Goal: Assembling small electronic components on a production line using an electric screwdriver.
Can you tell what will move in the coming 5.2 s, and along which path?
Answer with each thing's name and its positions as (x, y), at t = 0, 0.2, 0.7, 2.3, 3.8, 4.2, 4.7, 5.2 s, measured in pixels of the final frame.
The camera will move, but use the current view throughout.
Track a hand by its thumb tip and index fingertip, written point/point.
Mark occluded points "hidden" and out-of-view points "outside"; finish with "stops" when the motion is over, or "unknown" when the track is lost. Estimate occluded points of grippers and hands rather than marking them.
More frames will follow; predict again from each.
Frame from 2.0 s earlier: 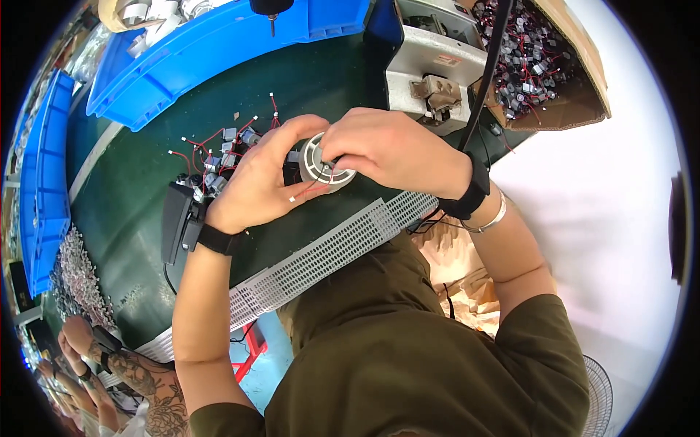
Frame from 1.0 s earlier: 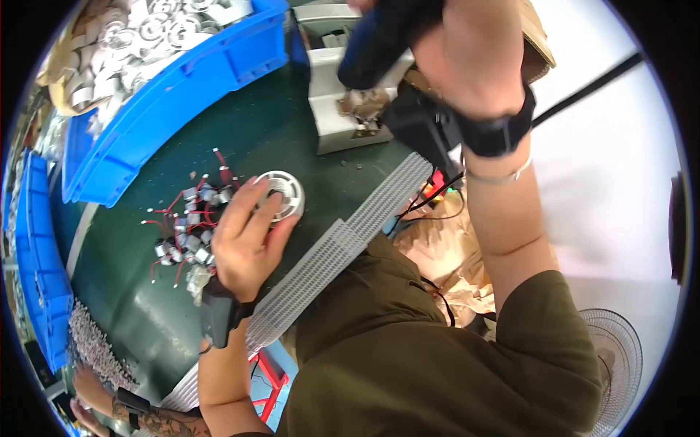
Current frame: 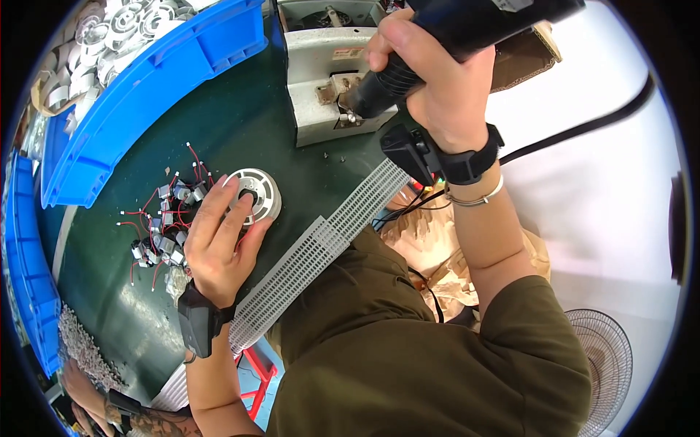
black electric screwdriver: (443, 44) (437, 44) (286, 75) (283, 10) outside stops
round white plastic housing: (253, 196) (246, 199) (244, 204) (71, 296) (36, 314) hidden hidden hidden
round white plastic housing: hidden hidden hidden hidden hidden (112, 100) (253, 195) (255, 196)
small motor with red wire: hidden hidden hidden hidden (203, 182) (226, 156) (253, 178) (255, 194)
left hand: (259, 220)/(245, 199) (267, 214)/(249, 195) (275, 217)/(254, 199) (95, 264)/(84, 267) (102, 42)/(90, 23) (123, 121)/(98, 71) (275, 206)/(238, 173) (275, 215)/(231, 172)
right hand: (367, 21)/outside (385, 6)/outside (160, 96)/(182, 10) outside (205, 215)/(181, 184) (234, 180)/(219, 135) (265, 189)/(251, 166) (195, 74)/(179, 40)

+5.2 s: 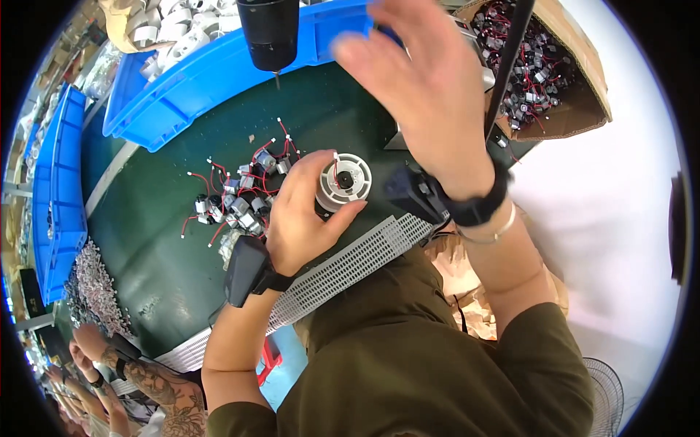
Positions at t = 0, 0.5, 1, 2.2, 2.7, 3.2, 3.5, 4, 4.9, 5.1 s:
black electric screwdriver: (269, 31) (516, 66) hidden (430, 89) (422, 87) (460, 76) (436, 28) (381, 13) (307, 5) (307, 5)
round white plastic housing: (345, 180) (334, 180) (335, 183) (344, 179) (346, 179) (346, 180) (240, 151) hidden hidden hidden
small motor with red wire: (345, 179) (334, 180) (336, 181) (343, 179) (344, 179) (343, 181) (233, 157) hidden hidden hidden
round white plastic housing: hidden hidden hidden hidden hidden hidden hidden hidden (173, 36) (169, 69)
small motor with red wire: hidden hidden hidden hidden hidden hidden hidden (274, 159) (279, 118) (328, 123)
left hand: (356, 203)/(329, 153) (342, 204)/(330, 173) (333, 210)/(331, 180) (350, 205)/(341, 181) (353, 205)/(344, 181) (353, 208)/(342, 181) (251, 170)/(219, 142) (121, 128)/(105, 122) (190, 40)/(172, 23) (171, 72)/(161, 39)
right hand: (349, 56)/(343, 21) outside unknown

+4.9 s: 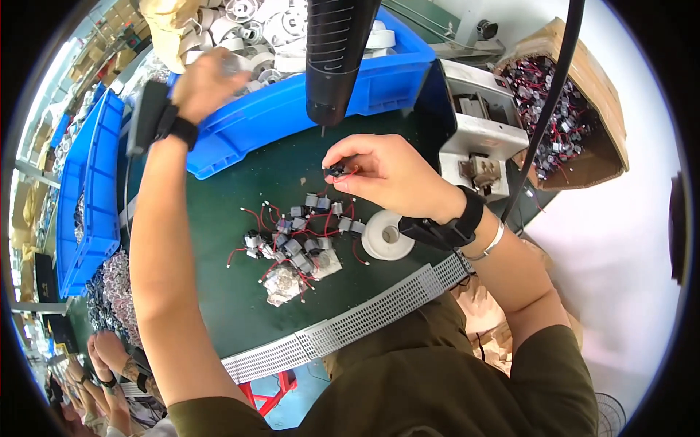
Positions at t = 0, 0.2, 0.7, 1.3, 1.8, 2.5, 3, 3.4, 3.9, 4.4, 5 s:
black electric screwdriver: (337, 52) (337, 52) (337, 52) (337, 52) (337, 52) (337, 52) (337, 52) (337, 52) (337, 52) (356, 36) (542, 138)
round white plastic housing: (227, 66) (235, 108) (382, 231) (389, 231) (391, 228) (391, 228) (391, 228) (391, 228) (387, 232) (392, 231) (383, 230)
small motor with red wire: (338, 170) (385, 182) (428, 202) (398, 232) (418, 235) (429, 250) (451, 252) (420, 219) (389, 229) (390, 231) (380, 229)
left hand: (246, 73)/(226, 51) (240, 114)/(226, 74) (386, 249)/(377, 214) (392, 253)/(380, 219) (416, 258)/(405, 234) (419, 269)/(408, 249) (435, 289)/(423, 268) (380, 260)/(364, 196) (395, 250)/(383, 207) (387, 254)/(393, 227) (377, 250)/(380, 228)
right hand: (339, 190)/(326, 168) (384, 202)/(374, 180) (429, 210)/(424, 187) (407, 257)/(393, 221) (433, 238)/(426, 214) (434, 275)/(435, 227) (474, 230)/(466, 222) (426, 231)/(422, 204) (394, 235)/(392, 221) outside (541, 120)/(553, 98)

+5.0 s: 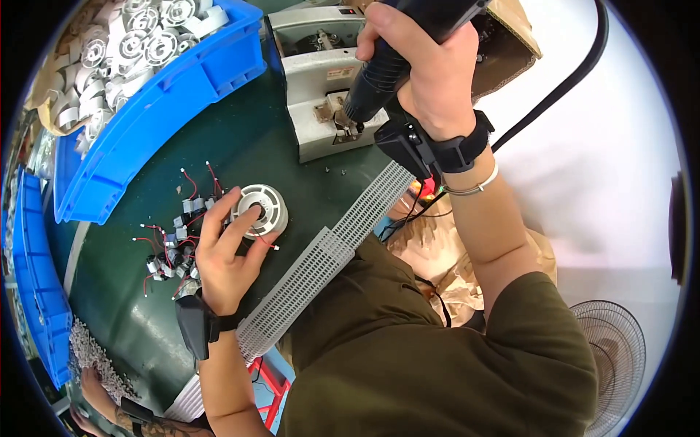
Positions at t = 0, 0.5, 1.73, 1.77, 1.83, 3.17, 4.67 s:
black electric screwdriver: (405, 44) (409, 56) (281, 113) (275, 117) (265, 123) (275, 120) (257, 132)
left hand: (266, 233)/(254, 210) (268, 239)/(256, 212) (275, 231)/(263, 212) (276, 231)/(263, 212) (276, 230)/(264, 211) (280, 232)/(264, 210) (219, 224)/(217, 207)
right hand: (364, 12)/outside (389, 35)/outside (191, 86)/(201, 26) (188, 92)/(193, 22) (185, 97)/(184, 16) (199, 90)/(192, 14) (154, 100)/(172, 30)

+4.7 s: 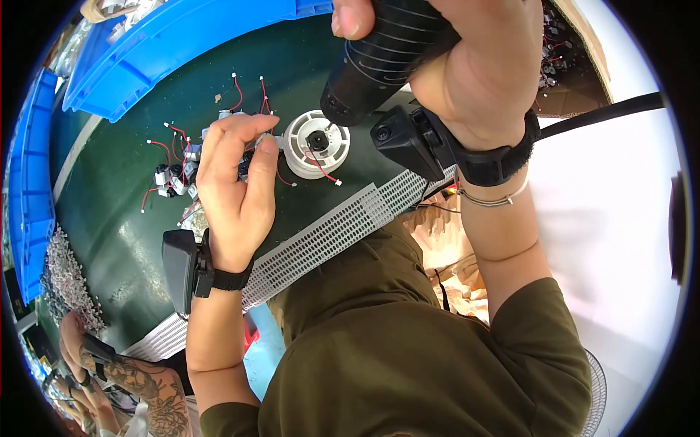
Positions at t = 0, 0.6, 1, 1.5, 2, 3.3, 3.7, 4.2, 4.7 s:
black electric screwdriver: (392, 46) (381, 47) (403, 38) outside outside outside stops
round white plastic housing: (316, 142) (319, 144) (321, 143) (89, 170) (97, 197) stops
small motor with red wire: (317, 141) (318, 142) (320, 142) (89, 172) (96, 197) stops
small motor with red wire: hidden hidden hidden hidden hidden (328, 61) (353, 81) (333, 125) (315, 140)
left hand: (264, 142)/(268, 123) (311, 180)/(314, 143) (322, 170)/(318, 142) (105, 166)/(91, 163) (231, 82)/(225, 82) unknown
right hand: outside outside outside outside outside (332, 85)/(315, 48) (365, 104)/(353, 70) (333, 140)/(324, 109) (323, 134)/(313, 99)

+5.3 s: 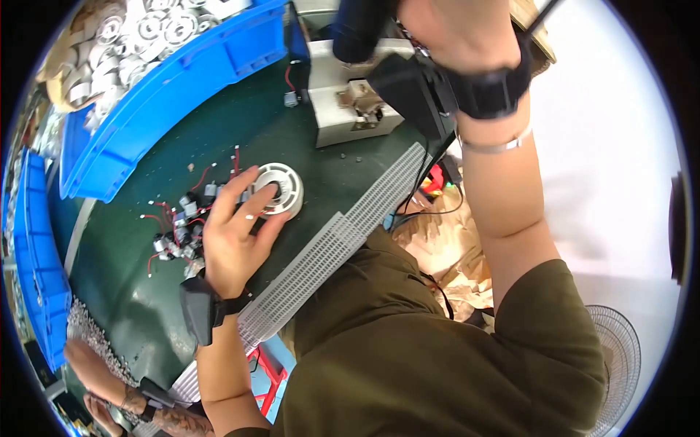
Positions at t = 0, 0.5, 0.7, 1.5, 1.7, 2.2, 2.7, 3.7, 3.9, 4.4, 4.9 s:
black electric screwdriver: (363, 24) (423, 57) (423, 59) (435, 58) (436, 60) (435, 59) (415, 71) (325, 99) (330, 96) (293, 50) (205, 7)
round white plastic housing: (276, 190) (278, 191) (276, 192) (276, 193) (276, 193) (278, 191) (282, 187) (288, 186) (290, 184) (241, 177) (105, 287)
small motor with red wire: (273, 190) (276, 191) (274, 192) (274, 191) (274, 191) (276, 191) (280, 187) (284, 187) (284, 185) (238, 180) hidden

